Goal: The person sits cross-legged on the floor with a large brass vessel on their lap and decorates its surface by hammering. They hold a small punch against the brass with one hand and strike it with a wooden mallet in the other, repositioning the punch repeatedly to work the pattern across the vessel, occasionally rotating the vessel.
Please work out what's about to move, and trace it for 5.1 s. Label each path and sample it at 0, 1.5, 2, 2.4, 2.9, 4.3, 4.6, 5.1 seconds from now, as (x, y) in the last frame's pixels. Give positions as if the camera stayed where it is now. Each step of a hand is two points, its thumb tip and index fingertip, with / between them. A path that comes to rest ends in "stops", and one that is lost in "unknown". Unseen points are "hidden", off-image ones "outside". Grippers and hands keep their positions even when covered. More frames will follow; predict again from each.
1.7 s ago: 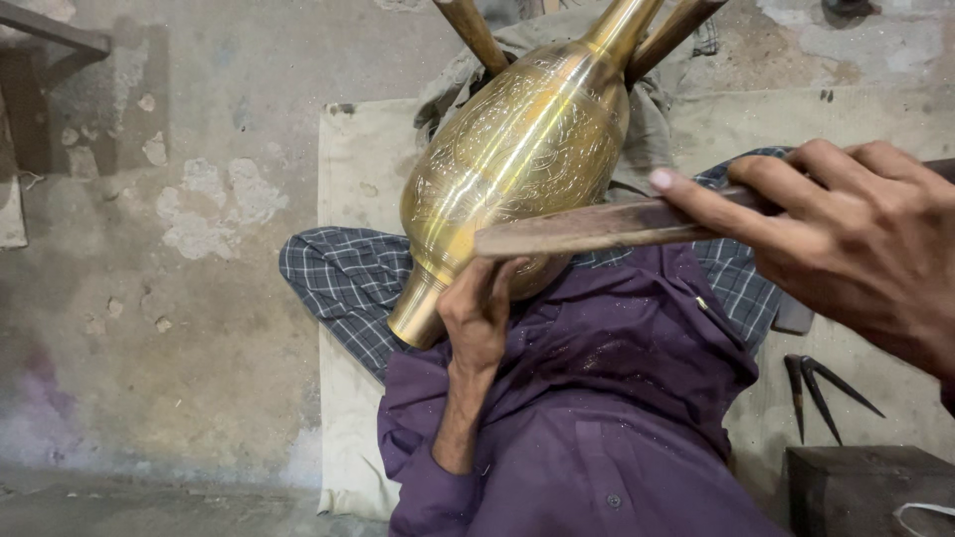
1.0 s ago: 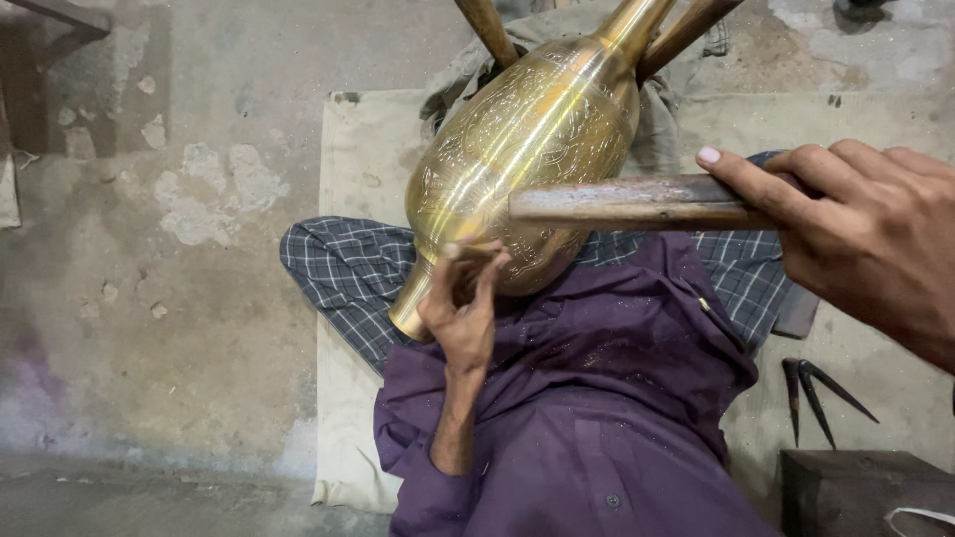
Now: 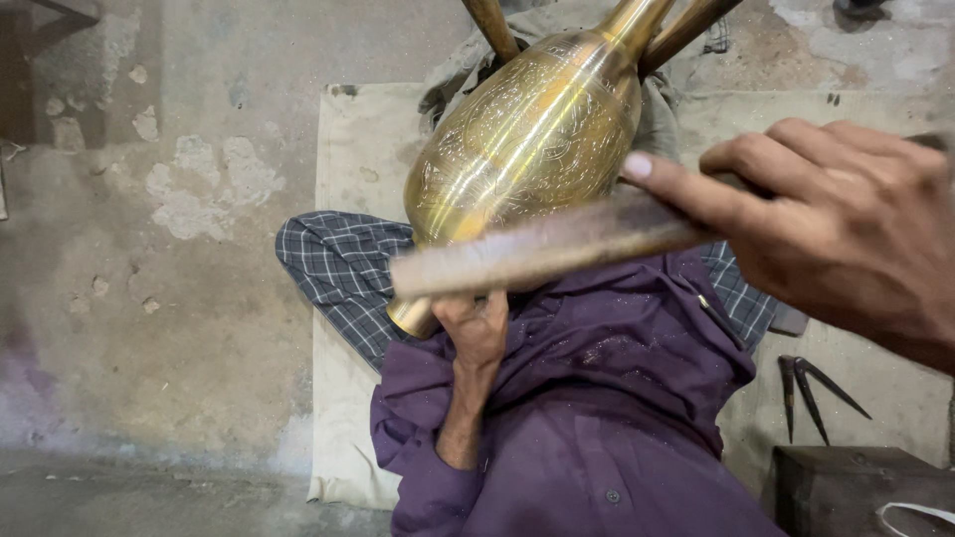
flat wooden mallet stick: (671, 221) (666, 273) (683, 270) (656, 285) (678, 176) (673, 209) (700, 215) (702, 227)
small metal punch: hidden (484, 292) (486, 290) (484, 294) (477, 252) (494, 241) (496, 243) hidden
left hand: (499, 263)/(482, 240) (518, 279)/(511, 261) (518, 274)/(508, 258) (521, 277)/(518, 258) (504, 256)/(473, 228) (503, 258)/(493, 228) (503, 259)/(494, 228) (508, 262)/(502, 245)
right hand: (700, 208)/(626, 174) (666, 274)/(572, 270) (716, 261)/(598, 275) (658, 278)/(560, 280) (727, 223)/(686, 139) (697, 235)/(667, 161) (719, 212)/(652, 185) (718, 221)/(649, 203)

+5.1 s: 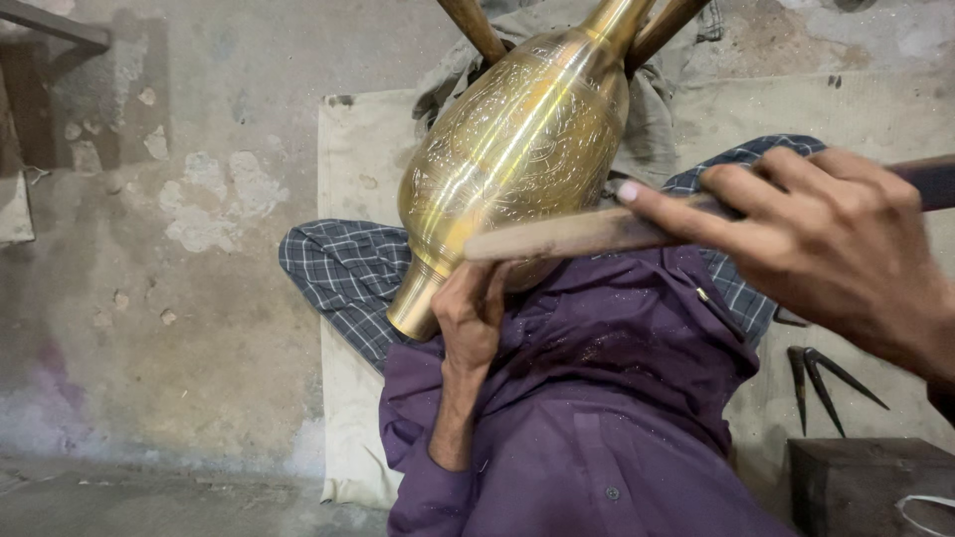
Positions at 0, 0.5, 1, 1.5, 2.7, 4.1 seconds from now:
flat wooden mallet stick: (701, 218) (702, 217) (695, 239) (673, 217) (677, 243) (748, 287)
small metal punch: hidden hidden hidden (478, 283) hidden (577, 248)
left hand: (511, 262)/(504, 245) (507, 267)/(495, 258) (501, 275)/(480, 260) (510, 264)/(483, 266) (498, 280)/(494, 254) (543, 261)/(585, 227)
right hand: (718, 211)/(646, 197) (722, 205)/(638, 201) (701, 240)/(615, 235) (720, 220)/(621, 211) (708, 252)/(649, 210) (682, 308)/(711, 270)

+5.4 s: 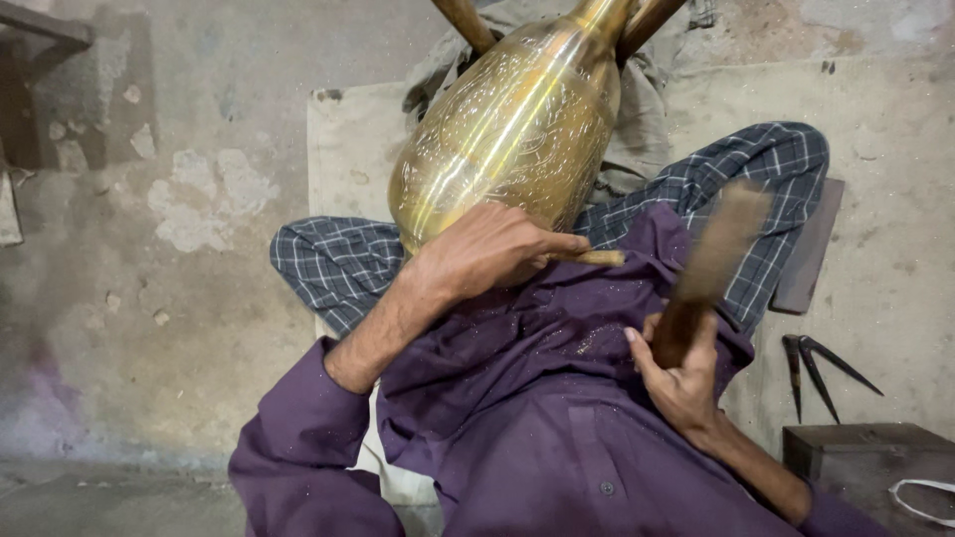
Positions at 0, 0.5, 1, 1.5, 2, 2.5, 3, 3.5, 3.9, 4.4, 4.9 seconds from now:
engraved brass vase: (504, 146) (504, 146) (504, 146) (504, 146) (504, 146) (504, 146) (504, 146) (504, 146) (511, 168) stops
flat wooden mallet stick: (701, 286) (654, 279) (676, 265) (665, 227) (664, 221) (694, 249) (626, 364) (563, 350) stops
small metal punch: (588, 257) (581, 244) (572, 234) (527, 223) (522, 224) (402, 239) (287, 253) (351, 186) (378, 143) (389, 142) (399, 142)
left hand: (543, 259)/(585, 237) (542, 252)/(578, 226) (531, 256)/(560, 217) (517, 250)/(522, 207) (517, 248)/(512, 227) (517, 251)/(511, 228) (320, 242)/(276, 234) (328, 147)/(364, 151) (357, 96)/(395, 111) (419, 104)/(460, 115) (442, 101)/(431, 133)
right hand: (628, 320)/(663, 295) (641, 316)/(665, 274) (683, 305)/(703, 259) (706, 276)/(715, 200) (726, 231)/(710, 175) (746, 243)/(691, 208) (664, 371)/(611, 322) (603, 204)/(590, 169) (604, 127)/(569, 140) (605, 183)/(587, 173) (630, 143)/(561, 179)

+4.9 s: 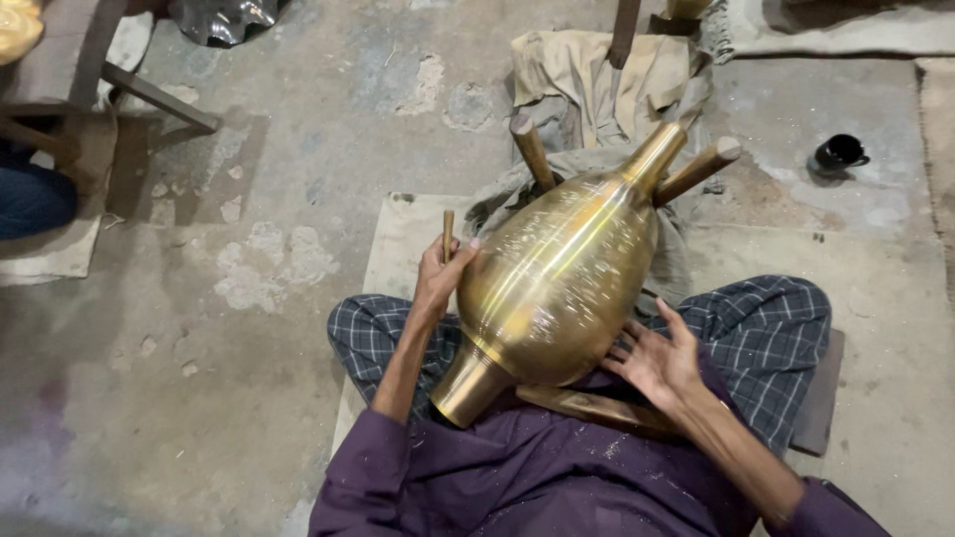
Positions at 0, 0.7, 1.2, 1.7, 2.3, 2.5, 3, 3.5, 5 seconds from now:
flat wooden mallet stick: (634, 416) (634, 416) (634, 416) (634, 416) (634, 416) (634, 416) (634, 416) (634, 416) (672, 403)
small metal punch: (448, 240) (395, 288) (396, 359) (369, 326) (385, 318) (379, 319) (409, 274) (432, 281) (518, 212)
left hand: (492, 213)/(475, 238) (419, 259)/(425, 254) (413, 322)/(414, 342) (389, 284)/(385, 313) (413, 283)/(411, 310) (405, 287)/(407, 312) (418, 264)/(435, 273) (454, 254)/(465, 263) (524, 239)/(510, 177)
right hand: (653, 272)/(584, 294) (646, 270)/(604, 282) (586, 316)/(588, 294) (559, 300)/(562, 276) (569, 310)/(568, 285) (604, 316)/(615, 288) (609, 300)/(628, 282) (579, 297)/(599, 263) (697, 428)/(681, 375)

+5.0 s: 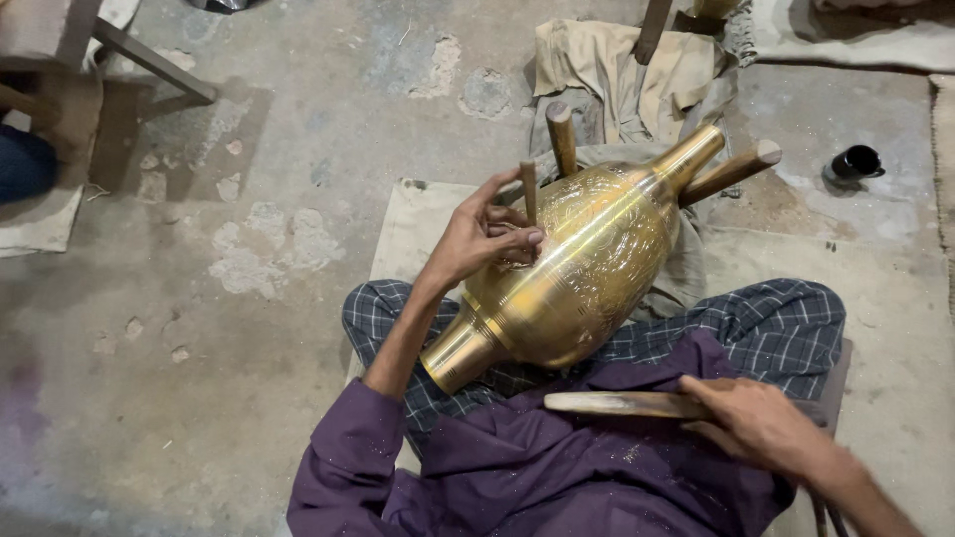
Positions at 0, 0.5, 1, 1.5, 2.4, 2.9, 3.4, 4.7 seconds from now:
flat wooden mallet stick: (683, 406) (731, 262) (717, 208) (709, 188) (721, 171) (722, 169) (731, 176) (698, 191)
small metal punch: (530, 206) (543, 210) (554, 217) (553, 224) (564, 222) (567, 220) (562, 218) (551, 223)
left hand: (535, 234)/(522, 169) (547, 241)/(548, 191) (545, 246)/(552, 193) (544, 250)/(554, 200) (552, 251)/(562, 198) (556, 251)/(564, 200) (554, 252)/(557, 202) (553, 253)/(546, 203)
right hand: (692, 428)/(677, 376) (735, 331)/(760, 271) (730, 276)/(744, 208) (740, 252)/(730, 177) (748, 246)/(729, 168) (747, 240)/(731, 166) (750, 231)/(738, 153) (754, 223)/(724, 166)

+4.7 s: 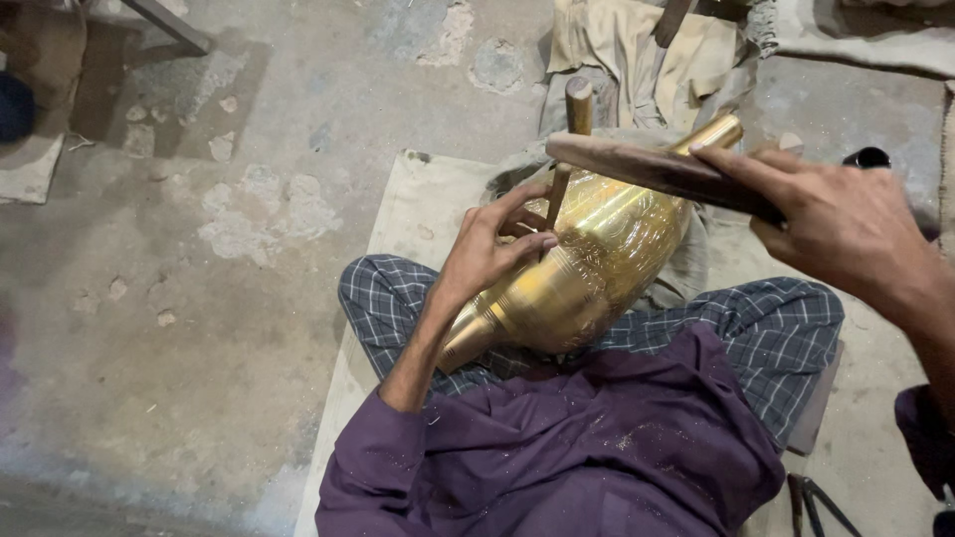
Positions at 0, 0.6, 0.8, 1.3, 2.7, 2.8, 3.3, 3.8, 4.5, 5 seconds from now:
flat wooden mallet stick: (709, 182) (717, 159) (720, 120) (696, 153) (664, 178) (667, 152) (668, 154) (667, 160) (680, 191) (678, 159)
small metal punch: (554, 206) (546, 208) (539, 205) (546, 208) (541, 215) (540, 216) (536, 222) (540, 226) (546, 232) (538, 238)
left hand: (554, 237)/(550, 185) (549, 242)/(542, 189) (547, 237)/(534, 182) (547, 242)/(540, 188) (544, 244)/(534, 197) (546, 246)/(534, 197) (540, 251)/(531, 205) (545, 255)/(537, 209) (545, 261)/(538, 214) (540, 264)/(528, 218)
right hand: (757, 220)/(733, 159) (756, 199)/(722, 129) (737, 203)/(737, 96) (750, 210)/(723, 129) (723, 208)/(685, 150) (716, 195)/(678, 125) (713, 195)/(679, 132) (715, 196)/(681, 138) (740, 214)/(698, 164) (727, 213)/(709, 130)

